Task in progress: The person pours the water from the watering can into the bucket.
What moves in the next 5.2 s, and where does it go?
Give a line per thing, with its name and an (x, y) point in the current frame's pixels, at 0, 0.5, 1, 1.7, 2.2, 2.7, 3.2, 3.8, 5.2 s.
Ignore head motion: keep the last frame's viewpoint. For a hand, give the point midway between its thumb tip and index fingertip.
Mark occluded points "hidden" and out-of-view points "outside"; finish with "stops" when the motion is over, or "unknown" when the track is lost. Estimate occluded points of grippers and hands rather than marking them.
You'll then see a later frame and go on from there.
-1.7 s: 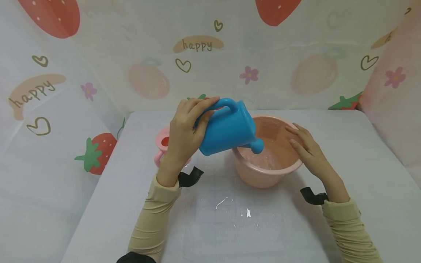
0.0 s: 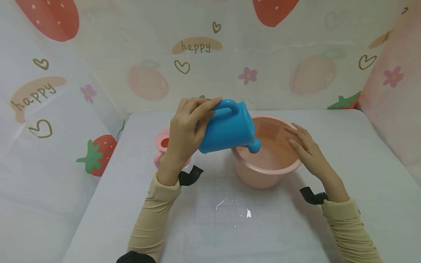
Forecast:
blue watering can: (226, 129) (226, 129) (228, 128) (229, 128) (230, 129) (229, 128) (225, 130) (220, 131) (212, 135)
left hand: (214, 108) (214, 106) (219, 106) (222, 106) (222, 108) (220, 109) (211, 110) (197, 116) (185, 128)

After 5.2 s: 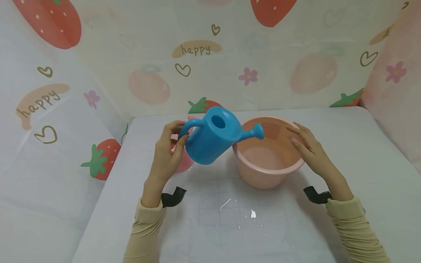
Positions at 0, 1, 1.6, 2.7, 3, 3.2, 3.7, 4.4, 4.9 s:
blue watering can: (213, 136) (215, 135) (208, 134) (164, 125) (147, 121) (136, 121) (121, 123) (127, 131) (133, 137)
left hand: (186, 130) (190, 137) (182, 136) (142, 134) (129, 133) (119, 133) (110, 136) (114, 140) (122, 144)

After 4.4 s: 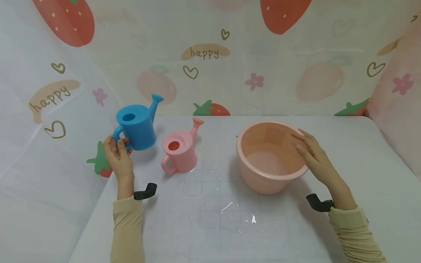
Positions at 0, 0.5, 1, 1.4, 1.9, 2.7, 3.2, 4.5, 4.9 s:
blue watering can: (137, 128) (141, 134) (144, 137) stops
left hand: (124, 136) (129, 142) (131, 144) (132, 146) (133, 146) (133, 145) (127, 142) (142, 137) (146, 138)

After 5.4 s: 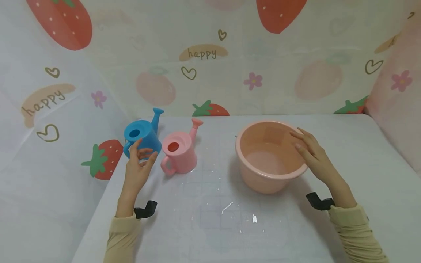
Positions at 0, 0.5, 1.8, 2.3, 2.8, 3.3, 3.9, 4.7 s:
pink watering can: (180, 153) (180, 153) (180, 152) (180, 153) (179, 153) (178, 153) (170, 146) (177, 145)
left hand: (151, 145) (159, 150) (168, 152) (168, 152) (168, 152) (165, 151) (154, 144) (159, 141)

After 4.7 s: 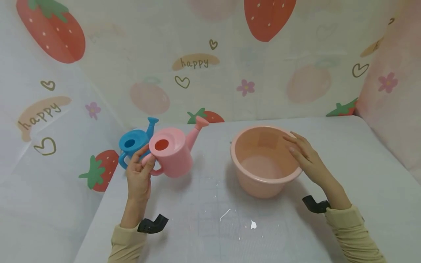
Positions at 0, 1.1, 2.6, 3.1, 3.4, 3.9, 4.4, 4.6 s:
pink watering can: (172, 153) (193, 156) (204, 160) stops
left hand: (153, 149) (172, 148) (184, 149) (185, 147) stops

